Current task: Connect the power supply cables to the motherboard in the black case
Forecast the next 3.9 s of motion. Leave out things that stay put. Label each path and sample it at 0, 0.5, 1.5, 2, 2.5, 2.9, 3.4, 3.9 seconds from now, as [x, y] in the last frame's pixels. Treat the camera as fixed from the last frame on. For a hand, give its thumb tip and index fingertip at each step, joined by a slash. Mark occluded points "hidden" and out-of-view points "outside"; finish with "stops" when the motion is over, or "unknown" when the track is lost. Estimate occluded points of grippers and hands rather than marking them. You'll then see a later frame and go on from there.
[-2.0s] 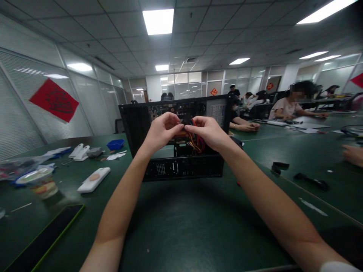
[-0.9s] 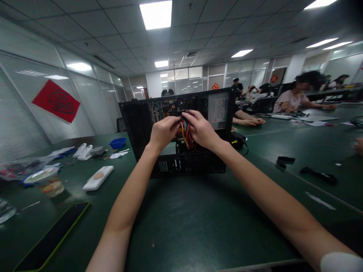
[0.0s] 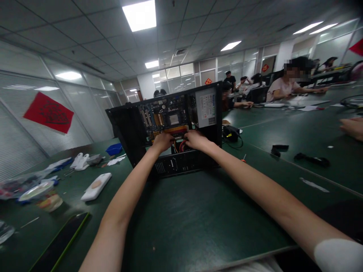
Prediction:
right hand: [187, 141]/[185, 140] [188, 141]/[185, 139] [179, 140]/[176, 137] [180, 140]/[179, 137] [184, 137]/[183, 139] stops

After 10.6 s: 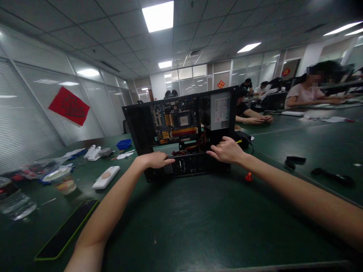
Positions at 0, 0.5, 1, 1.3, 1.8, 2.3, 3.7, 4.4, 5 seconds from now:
multicolored power cable bundle with connector: [193, 147] [188, 146] [181, 146] [174, 141] [180, 141] [178, 142] [183, 139] [185, 145] [185, 147]
left hand: [175, 160]/[167, 163] [176, 164]/[167, 165] [169, 155]/[170, 143] [176, 151]/[176, 136] [179, 147]/[182, 138] [177, 142]/[179, 130] [176, 137]/[178, 124] [180, 140]/[179, 141] [180, 142]/[178, 143]
right hand: [207, 151]/[216, 152] [174, 154]/[178, 156] [174, 149]/[181, 148] [171, 143]/[174, 145] [176, 135]/[179, 136] [175, 145]/[179, 148] [183, 128]/[179, 123] [192, 141]/[194, 140] [191, 145]/[193, 145]

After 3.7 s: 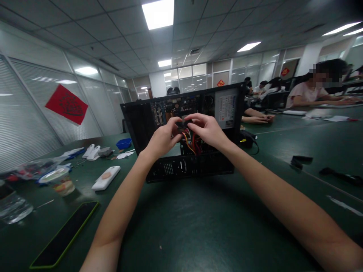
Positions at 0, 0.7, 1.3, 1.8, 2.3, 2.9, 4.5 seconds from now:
multicolored power cable bundle with connector: [189, 137] [188, 144] stops
left hand: [180, 136]/[182, 122] [183, 139]/[181, 140] [182, 141]/[180, 141] [182, 140]/[181, 140] [182, 140]/[181, 140] [183, 141]/[181, 141] [183, 141]/[183, 144]
right hand: [188, 126]/[183, 120] [195, 139]/[197, 139] [194, 144]/[195, 143] [195, 144]/[195, 143] [191, 141]/[189, 139] [190, 140]/[189, 139] [197, 139]/[198, 139]

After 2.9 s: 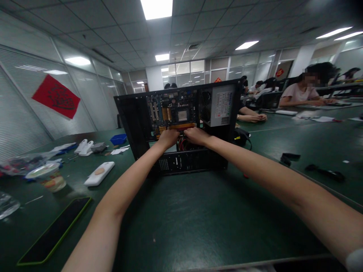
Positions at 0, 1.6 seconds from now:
right hand: [186, 137]/[185, 136] [193, 135]/[194, 136]

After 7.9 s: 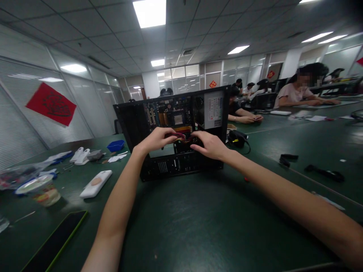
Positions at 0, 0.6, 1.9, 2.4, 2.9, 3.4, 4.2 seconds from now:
multicolored power cable bundle with connector: [184, 138] [189, 134] [189, 137] [190, 136] [184, 138] [182, 143] [181, 145]
left hand: [178, 138]/[178, 138] [185, 144]/[190, 125] [181, 137]/[191, 122] [179, 129]/[186, 120] [177, 132]/[181, 130] [177, 140]/[180, 141] [176, 142]/[178, 139]
right hand: [191, 144]/[191, 136] [187, 126]/[194, 130] [182, 135]/[180, 137] [180, 127]/[182, 130] [185, 134]/[179, 129] [189, 141]/[187, 140] [188, 144]/[187, 143]

